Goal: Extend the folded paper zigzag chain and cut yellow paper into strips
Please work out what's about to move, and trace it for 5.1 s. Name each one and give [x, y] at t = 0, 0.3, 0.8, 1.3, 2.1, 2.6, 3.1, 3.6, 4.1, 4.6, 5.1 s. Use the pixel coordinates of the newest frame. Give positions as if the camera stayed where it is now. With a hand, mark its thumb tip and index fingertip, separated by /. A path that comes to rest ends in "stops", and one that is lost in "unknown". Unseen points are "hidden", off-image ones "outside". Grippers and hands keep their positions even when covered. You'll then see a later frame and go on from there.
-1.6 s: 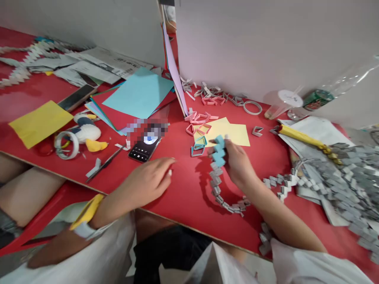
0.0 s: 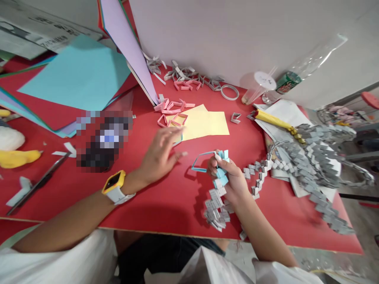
gray and blue paper zigzag chain: [221, 215] [218, 218] [217, 220] [215, 220] [212, 226] [211, 225] [209, 224] [211, 224] [209, 221] stops
folded blue paper strip: [201, 160] [191, 174] [195, 175] [192, 170] [193, 173] [191, 171] [190, 175] [187, 181] [188, 167] stops
left hand: [184, 153]/[188, 131] [187, 181]/[202, 169] [196, 186]/[203, 160] [193, 170]/[196, 168] [194, 168]/[190, 182] [192, 169]/[184, 181] [194, 174]/[185, 184] [191, 181]/[184, 190] [192, 165]/[195, 166] [189, 167]/[193, 167] [190, 167]/[191, 167]
right hand: [215, 157]/[216, 157] [204, 165]/[204, 163] [200, 168]/[206, 162] [211, 160]/[204, 166] [209, 160]/[199, 163] [208, 161]/[199, 165] [205, 166]/[198, 168] [203, 171]/[198, 176] [203, 166]/[197, 155] [202, 166]/[198, 161] [202, 167]/[198, 162]

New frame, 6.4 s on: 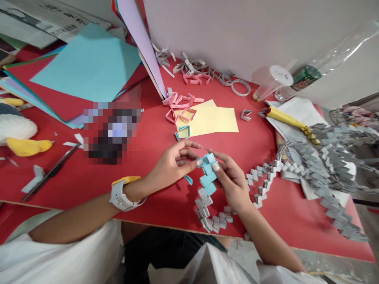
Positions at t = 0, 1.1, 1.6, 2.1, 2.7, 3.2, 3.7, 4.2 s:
left hand: [204, 163]/[200, 152] [198, 175]/[212, 172] [202, 164]/[199, 156] [199, 164]/[201, 160] [200, 164]/[199, 164] [189, 166]/[193, 156] [112, 183]/[108, 178] [192, 179]/[197, 159]

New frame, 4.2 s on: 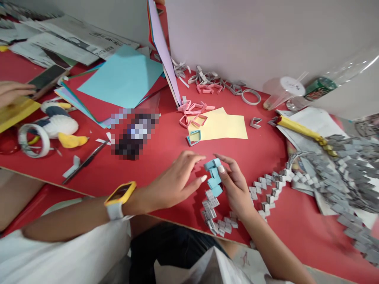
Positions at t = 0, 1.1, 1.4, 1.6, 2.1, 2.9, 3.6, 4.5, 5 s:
gray and blue paper zigzag chain: [226, 226] [224, 216] [223, 214] [222, 214] [222, 215] [226, 220] [226, 220] [229, 224] [228, 226]
left hand: [201, 178]/[207, 160] [131, 175]/[124, 172] [134, 174]/[130, 169] [133, 174]/[128, 171] [132, 174]/[128, 171] [213, 169]/[217, 161] [210, 164]/[206, 164] [139, 149]/[136, 147] [113, 136]/[114, 134]

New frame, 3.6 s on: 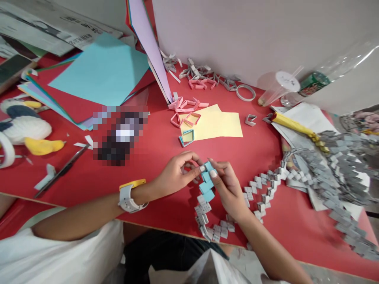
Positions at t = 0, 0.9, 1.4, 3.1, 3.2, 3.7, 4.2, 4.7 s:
left hand: [204, 168]/[201, 167] [126, 153]/[121, 151] [93, 139]/[96, 137] [95, 134]/[98, 119] [100, 133]/[105, 121] [105, 129]/[96, 112] [106, 129]/[99, 114] [117, 140]/[105, 116]

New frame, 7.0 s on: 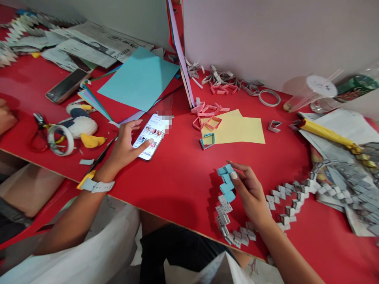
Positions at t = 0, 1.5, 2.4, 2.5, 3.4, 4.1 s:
left hand: [151, 142]/[142, 121] [135, 128]/[131, 121] [153, 141]/[143, 121] [153, 141]/[143, 121] [137, 130]/[136, 121] [122, 131]/[139, 131]

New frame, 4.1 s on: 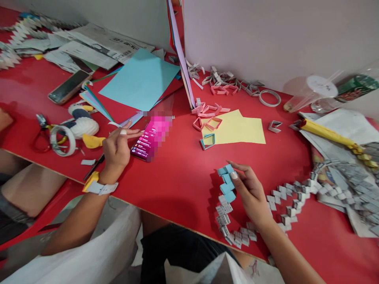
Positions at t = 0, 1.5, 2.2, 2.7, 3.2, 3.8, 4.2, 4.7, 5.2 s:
gray and blue paper zigzag chain: [243, 236] [244, 237] [248, 242] [246, 237] [247, 231] [244, 226] [243, 225] stops
left hand: [123, 132]/[139, 132] [137, 131]/[131, 120] [222, 176]/[226, 159] [229, 171]/[223, 169] [226, 172]/[221, 170] [227, 168]/[219, 167] [225, 170]/[218, 169] [227, 171]/[225, 172] [223, 169]/[219, 171]

